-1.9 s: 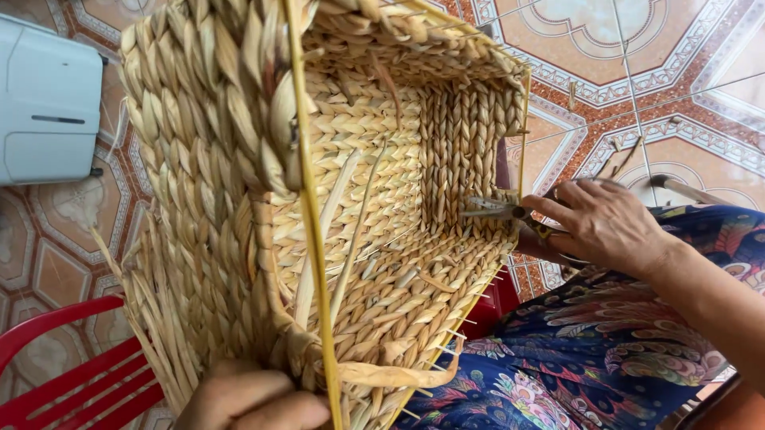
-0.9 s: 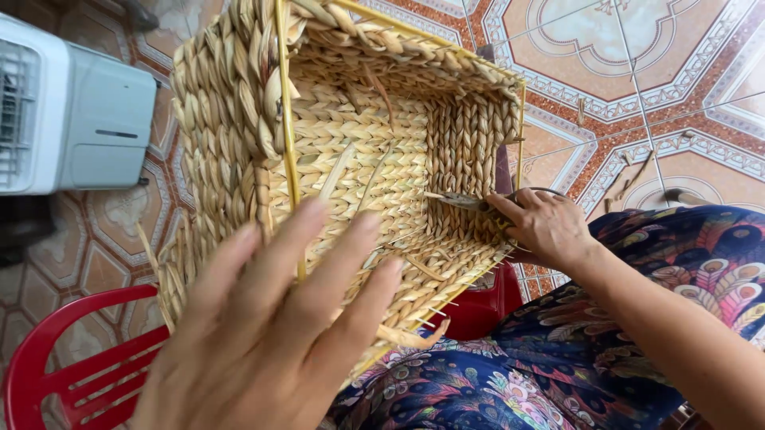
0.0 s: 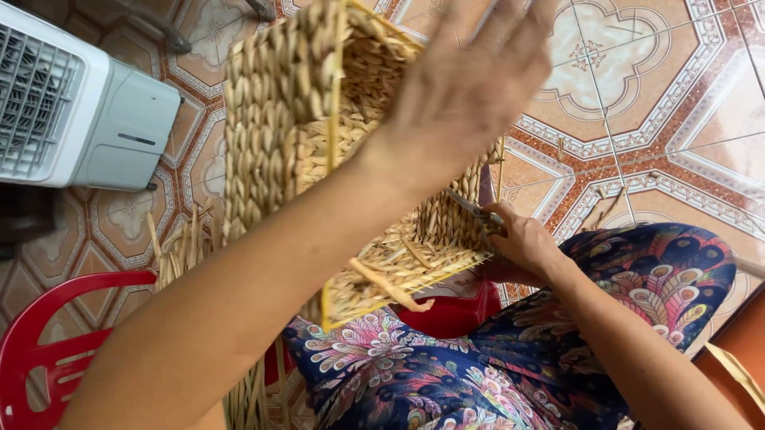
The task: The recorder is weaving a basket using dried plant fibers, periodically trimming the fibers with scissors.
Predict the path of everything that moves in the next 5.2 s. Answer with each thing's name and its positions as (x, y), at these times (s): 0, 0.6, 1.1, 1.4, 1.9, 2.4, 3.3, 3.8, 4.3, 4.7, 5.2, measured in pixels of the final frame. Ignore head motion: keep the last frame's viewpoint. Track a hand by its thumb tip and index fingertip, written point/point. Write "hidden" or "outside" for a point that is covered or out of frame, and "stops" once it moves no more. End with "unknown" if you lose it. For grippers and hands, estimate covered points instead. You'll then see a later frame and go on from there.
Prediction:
woven rectangular basket: (353, 161) (367, 190) (364, 171) (363, 165) (364, 155) (397, 157) (410, 149) (426, 150) stops
metal scissors: (485, 217) (476, 253) (465, 258) (476, 268) (473, 249) (489, 239) (479, 239) (500, 252) (491, 293) (485, 298) (496, 314)
left hand: (476, 77)/(510, 45) (290, 67)/(338, 20) unknown
right hand: (492, 236)/(491, 208) (484, 272)/(483, 244) (475, 277)/(475, 251) (472, 276)/(473, 250) (481, 273)/(479, 242) (493, 260)/(493, 222) (484, 267)/(474, 227) (502, 277)/(502, 234) (504, 331)/(492, 274) (495, 333)/(482, 280) (511, 351)/(495, 295)

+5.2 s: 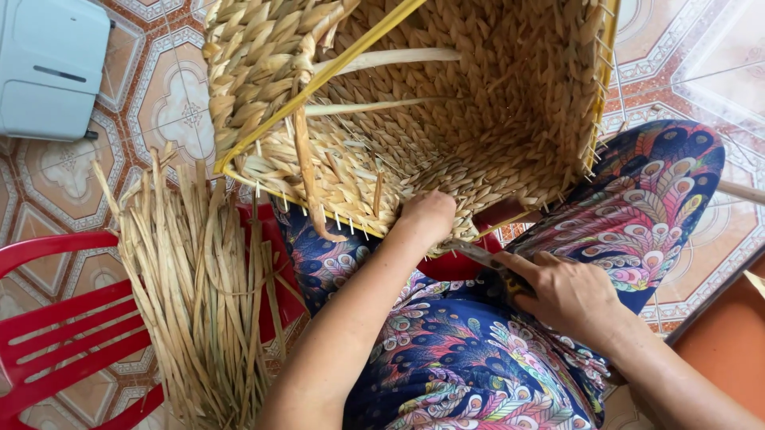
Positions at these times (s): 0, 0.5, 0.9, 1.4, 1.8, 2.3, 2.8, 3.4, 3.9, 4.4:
woven rectangular basket: (412, 102) (414, 101) (408, 105) (452, 102) (424, 116) (405, 121) (409, 93) (457, 117) (475, 105) (466, 91)
metal scissors: (496, 264) (486, 265) (488, 267) (486, 252) (466, 238) (509, 219) (560, 204) (540, 222) (527, 232) (559, 226)
left hand: (442, 217)/(442, 218) (439, 227)/(439, 221) (446, 219)/(443, 216) (358, 141)/(330, 65) (328, 100)/(325, 15) (276, 76)/(292, 62) (266, 180)/(271, 172) (316, 206)/(315, 198) (316, 190)/(311, 172) (396, 182)/(396, 163)
right hand: (513, 298)/(494, 245) (498, 297)/(481, 245) (503, 296)/(486, 246) (493, 284)/(491, 233) (477, 282)/(472, 230) (517, 258)/(521, 211) (563, 238)/(576, 189) (544, 265)/(556, 215) (525, 272)/(543, 230) (563, 276)/(581, 221)

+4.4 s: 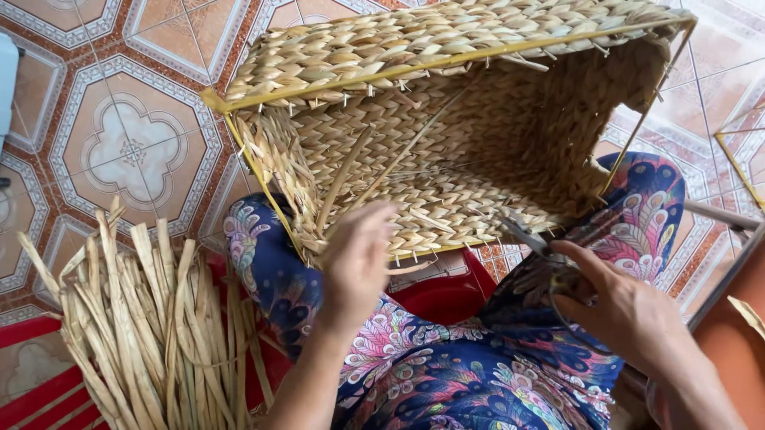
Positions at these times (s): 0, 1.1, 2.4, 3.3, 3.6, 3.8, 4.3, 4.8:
metal scissors: (543, 250) (533, 255) (552, 229) (506, 267) (576, 286) (609, 287) (588, 266) (535, 254)
left hand: (384, 225)/(384, 207) (459, 176)/(457, 176) (504, 200)/(501, 201) (456, 205)/(449, 204) (472, 210)/(467, 209) (534, 244)/(533, 227) (556, 214)/(548, 211) (441, 197)/(439, 189)
right hand: (554, 300)/(563, 243) (545, 296)/(544, 238) (573, 265)/(565, 221) (521, 308)/(513, 252) (579, 333)/(582, 274) (610, 338)/(625, 279) (596, 313)/(602, 259) (545, 305)/(550, 236)

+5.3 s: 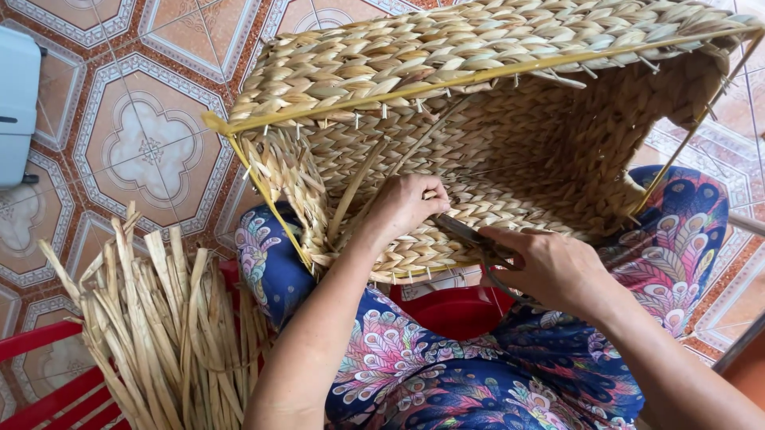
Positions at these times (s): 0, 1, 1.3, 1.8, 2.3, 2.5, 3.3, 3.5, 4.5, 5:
metal scissors: (486, 246) (530, 205) (529, 207) (511, 225) (497, 221) (491, 223) (517, 226) (518, 228) (512, 243) (479, 242)
left hand: (448, 206)/(442, 205) (470, 170)/(472, 164) (473, 169)/(473, 160) (435, 191)/(440, 189) (444, 197)/(444, 191) (440, 190)/(437, 191) (447, 200)/(449, 195) (454, 203)/(452, 203) (412, 210)/(412, 212) (408, 216)/(411, 219)
right hand: (489, 276)/(483, 223) (537, 241)/(537, 192) (534, 232)/(531, 192) (525, 260)/(518, 205) (499, 252)/(496, 206) (493, 252)/(491, 209) (524, 252)/(513, 209) (527, 254)/(512, 213) (522, 267)/(503, 223) (488, 265)/(465, 224)

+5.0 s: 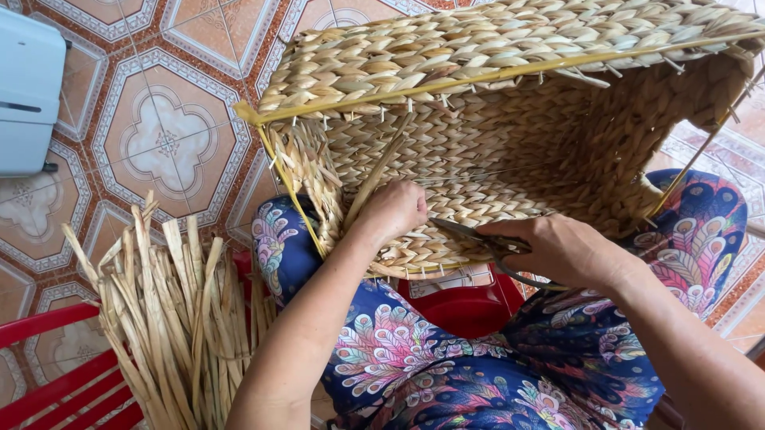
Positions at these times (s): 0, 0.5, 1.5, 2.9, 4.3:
metal scissors: (490, 242) (471, 241) (487, 262) (446, 265) (414, 259)
left hand: (418, 215)/(421, 218) (418, 217)/(417, 220) (395, 219)/(393, 220) (386, 232)/(381, 229) (365, 218)/(369, 222)
right hand: (499, 266)/(477, 224) (481, 265)/(462, 224) (499, 298)/(488, 244) (462, 299)/(449, 248) (430, 286)/(411, 238)

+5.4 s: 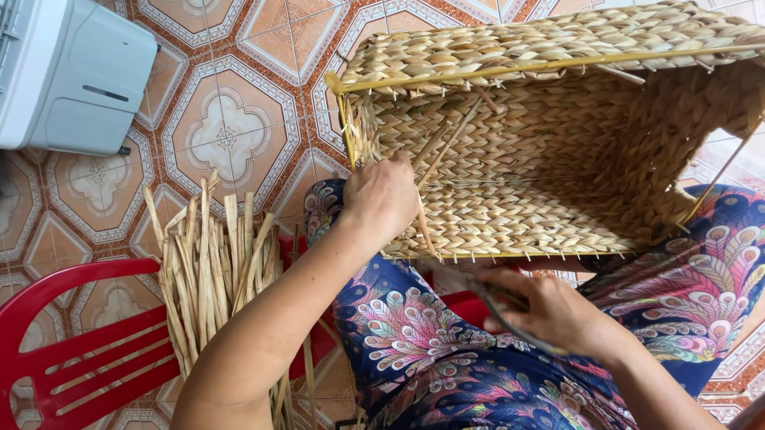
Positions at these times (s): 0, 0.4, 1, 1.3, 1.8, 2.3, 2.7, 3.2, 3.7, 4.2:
metal scissors: (478, 284) (480, 260) (447, 251) (447, 249) (442, 249) (440, 255) (440, 251) (439, 256) (448, 260) (468, 256)
left hand: (389, 187)/(391, 158) (414, 220)/(415, 222) (395, 221)/(394, 215) (403, 216)/(404, 215) (405, 210)/(402, 219) (402, 213)/(397, 220) (402, 213)/(398, 223) (402, 210)/(395, 219) (402, 206)/(397, 211) (433, 189)/(433, 190)
right hand: (484, 312)/(482, 270) (494, 282)/(486, 243) (455, 276)/(453, 239) (450, 277)/(450, 239) (445, 273)/(445, 239) (455, 279)/(444, 242) (449, 277)/(442, 240) (451, 282)/(443, 239) (467, 288)/(460, 249) (478, 282)/(473, 239)

